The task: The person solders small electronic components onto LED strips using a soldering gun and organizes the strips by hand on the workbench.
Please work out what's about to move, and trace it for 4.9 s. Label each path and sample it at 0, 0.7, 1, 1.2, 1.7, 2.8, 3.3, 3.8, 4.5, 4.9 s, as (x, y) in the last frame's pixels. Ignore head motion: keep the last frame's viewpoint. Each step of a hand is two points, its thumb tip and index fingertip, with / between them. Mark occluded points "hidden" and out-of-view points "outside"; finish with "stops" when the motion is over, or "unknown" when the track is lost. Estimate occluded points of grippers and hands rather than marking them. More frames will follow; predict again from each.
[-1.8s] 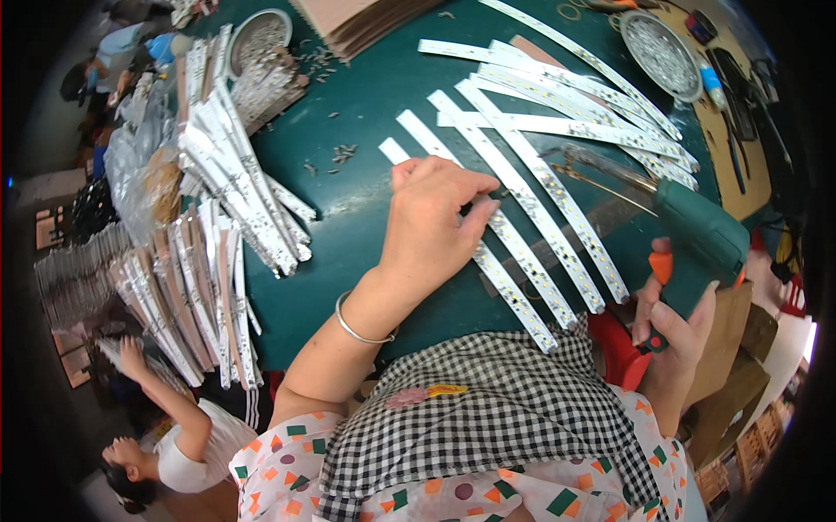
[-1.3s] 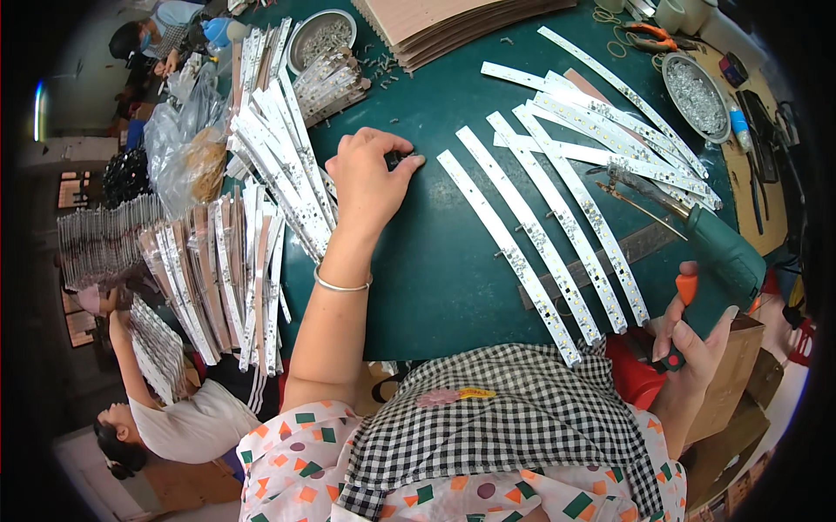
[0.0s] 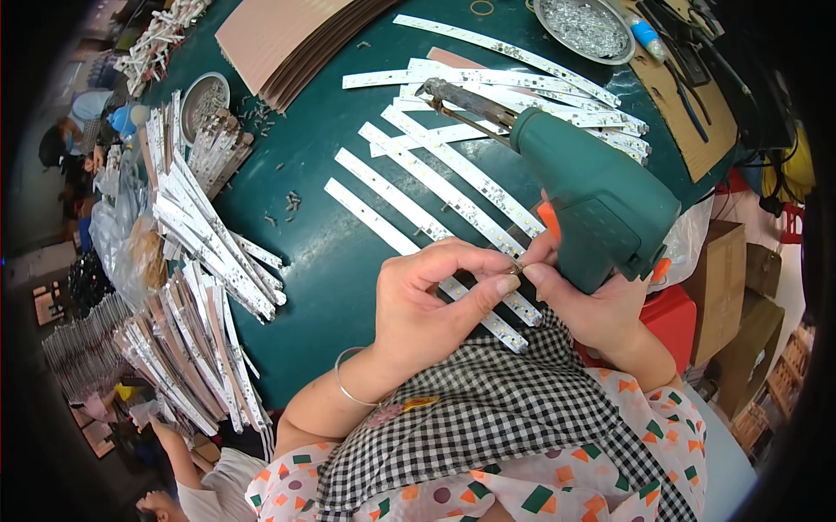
green soldering gun: (594, 198) (656, 192) (669, 196) (668, 195) (645, 202) (653, 206) (658, 207) (661, 214) (655, 207) (629, 213)
white LED strip: (483, 184) (483, 184) (483, 184) (483, 184) (483, 184) (504, 181) stops
small electronic component: (516, 270) (470, 190) hidden hidden hidden hidden hidden hidden (523, 214) (557, 261)
left hand: (506, 286)/(505, 264) (460, 194)/(456, 186) (463, 192)/(460, 186) (461, 192)/(460, 186) (464, 190)/(464, 190) (473, 186)/(473, 183) (472, 187)/(472, 184) (476, 183)/(478, 182) (503, 220)/(503, 201) (533, 269)/(527, 223)
right hand: (533, 273)/(544, 206) (586, 268)/(610, 199) (602, 266)/(623, 200) (602, 266)/(622, 202) (579, 271)/(598, 201) (596, 268)/(609, 206) (598, 274)/(611, 212) (604, 278)/(617, 213) (604, 267)/(619, 203) (570, 265)/(578, 223)

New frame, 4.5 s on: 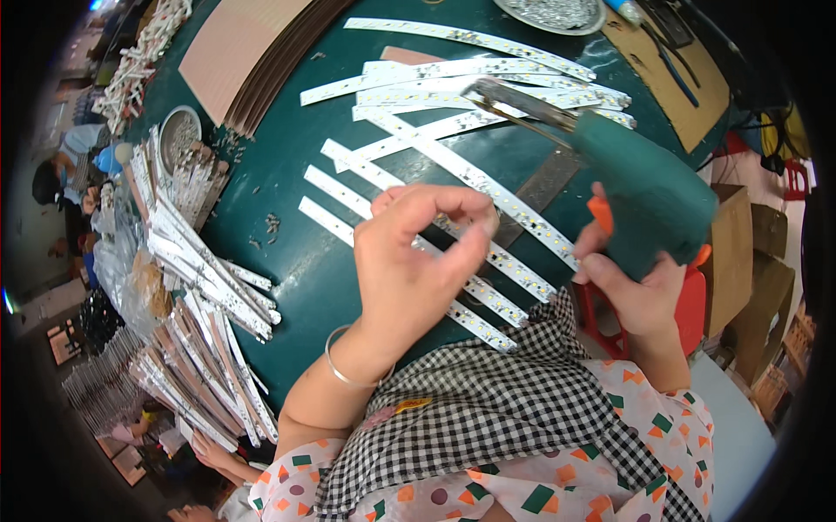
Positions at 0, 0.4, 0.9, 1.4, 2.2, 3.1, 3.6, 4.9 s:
green soldering gun: (643, 189) (615, 201) (637, 213) (635, 230) (612, 233) (632, 217) (646, 206) (641, 210)
small electronic component: (496, 213) (537, 260) (556, 262) (557, 262) (544, 265) (494, 224) (452, 178) (458, 177)
left hand: (475, 221)/(472, 202) (513, 269)/(500, 223) (544, 283)/(539, 273) (540, 278)/(540, 266) (534, 278)/(530, 275) (480, 232)/(479, 229) (444, 185)/(441, 184) (449, 190)/(447, 190)
right hand: (589, 261)/(602, 188) (553, 261)/(557, 217) (558, 258)/(558, 247) (557, 255)/(555, 251) (537, 276)/(561, 218) (556, 261)/(565, 225) (585, 247)/(588, 238) (605, 281)/(609, 237)

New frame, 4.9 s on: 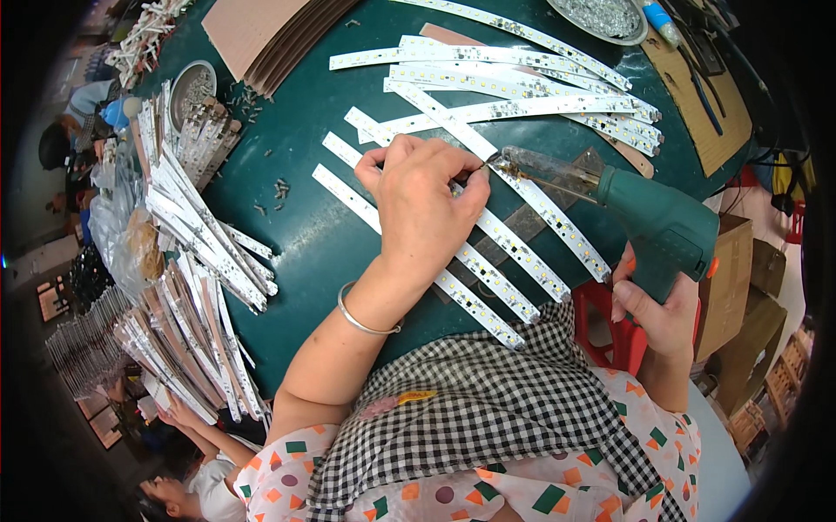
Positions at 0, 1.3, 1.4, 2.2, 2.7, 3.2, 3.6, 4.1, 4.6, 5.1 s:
green soldering gun: (664, 222) (732, 150) (731, 142) (678, 78) stops
white LED strip: (444, 279) (444, 279) (444, 279) (418, 242) (417, 236) (376, 233) (229, 267) (210, 252) hidden hidden
white LED strip: (464, 253) (464, 253) (464, 253) (464, 253) (417, 229) (361, 244) (217, 272) (209, 246) hidden hidden
white LED strip: (486, 219) (486, 219) (486, 219) (486, 219) (442, 204) (382, 212) (225, 243) (216, 227) hidden hidden
white LED strip: (511, 174) (511, 174) (511, 174) (480, 164) (427, 213) (359, 226) (210, 255) (212, 221) hidden hidden
bunch of white LED strips: (520, 78) (520, 78) (520, 78) (520, 78) (520, 78) (520, 78) (520, 78) (520, 78) (520, 78) (540, 83)
left hand: (474, 176)/(472, 175) (459, 282)/(457, 262) (462, 292)/(460, 272) (485, 314)/(500, 312) (510, 305)/(516, 303) (484, 317)/(492, 306) (313, 304)/(321, 297) (255, 270)/(264, 285) (342, 219)/(327, 202) (537, 131)/(564, 54)
right hand: (617, 288)/(626, 245) (744, 189)/(709, 136) (737, 172)/(702, 130) (566, 227)/(571, 203) (520, 269)/(520, 241) (486, 286)/(482, 248) (308, 283)/(297, 245) (269, 268)/(265, 243) (514, 237)/(508, 206) (640, 202)/(661, 171)

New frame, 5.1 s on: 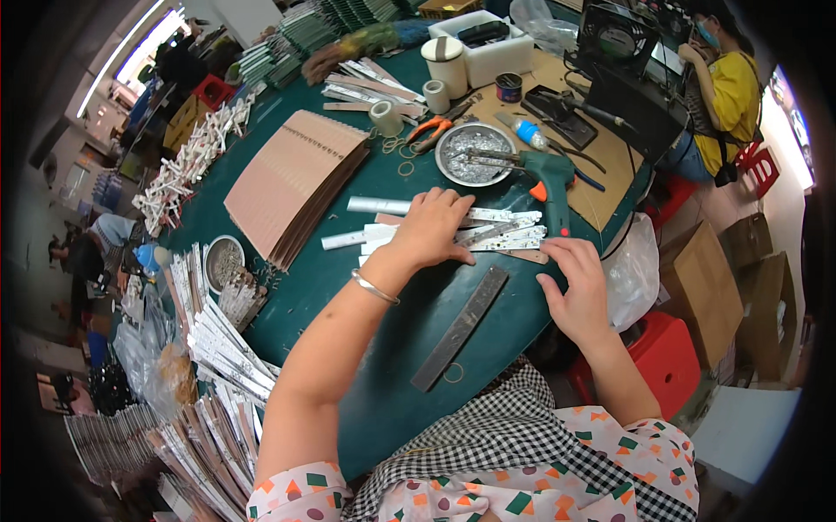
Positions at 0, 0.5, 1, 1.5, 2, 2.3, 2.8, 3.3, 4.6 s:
green soldering gun: (553, 176) (553, 176) (550, 169) (590, 189) (553, 362) (535, 366) (559, 321) (566, 298) (583, 277)
bunch of white LED strips: (457, 228) (443, 247) (421, 294) stops
white LED strip with copper back: hidden hidden hidden (369, 314) (363, 341) (363, 360) (363, 360) (363, 360) (353, 346)
white LED strip with copper back: hidden hidden hidden hidden (407, 330) (408, 328) (384, 333) (397, 335) (374, 344)
left hand: (467, 261)/(469, 200) (434, 266)/(448, 245) (440, 314)/(469, 281) (424, 353)/(432, 341) (398, 380)/(418, 364) (424, 382)/(443, 363) (431, 371)/(440, 359) (432, 377)/(442, 360) (402, 370)/(408, 354)
right hand: (546, 278)/(548, 250) (568, 235)/(580, 206) (547, 206)/(573, 191) (601, 242)/(581, 205) (518, 379)/(528, 357) (513, 370)/(524, 351) (525, 364)/(532, 336) (521, 332)/(539, 304) (548, 318)/(560, 284)

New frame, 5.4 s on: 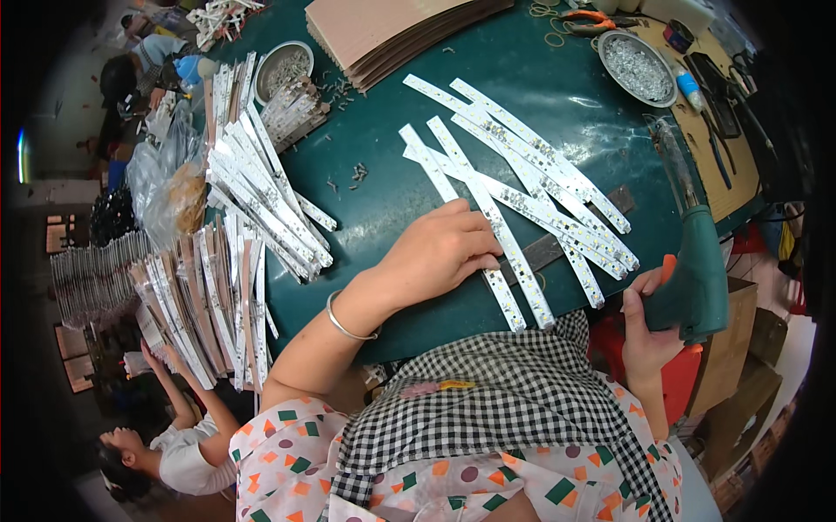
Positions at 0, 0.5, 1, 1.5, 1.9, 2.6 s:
green soldering gun: (696, 274) (711, 260) (741, 233) (659, 233) (568, 245) (581, 237)
white LED strip with copper back: (464, 215) (482, 220) stops
small electronic component: hidden hidden (357, 182) (473, 247) (524, 302) (524, 291)
left hand: (490, 266)/(495, 253) (506, 260)/(508, 243) (351, 190)/(347, 186) (458, 256)/(454, 246) (512, 309)/(514, 298) (510, 302)/(513, 290)
right hand: (629, 291)/(668, 252) (641, 286)/(681, 242) (674, 271)/(705, 215) (588, 296)/(615, 234) (533, 296)/(538, 272) (530, 295)/(535, 273)

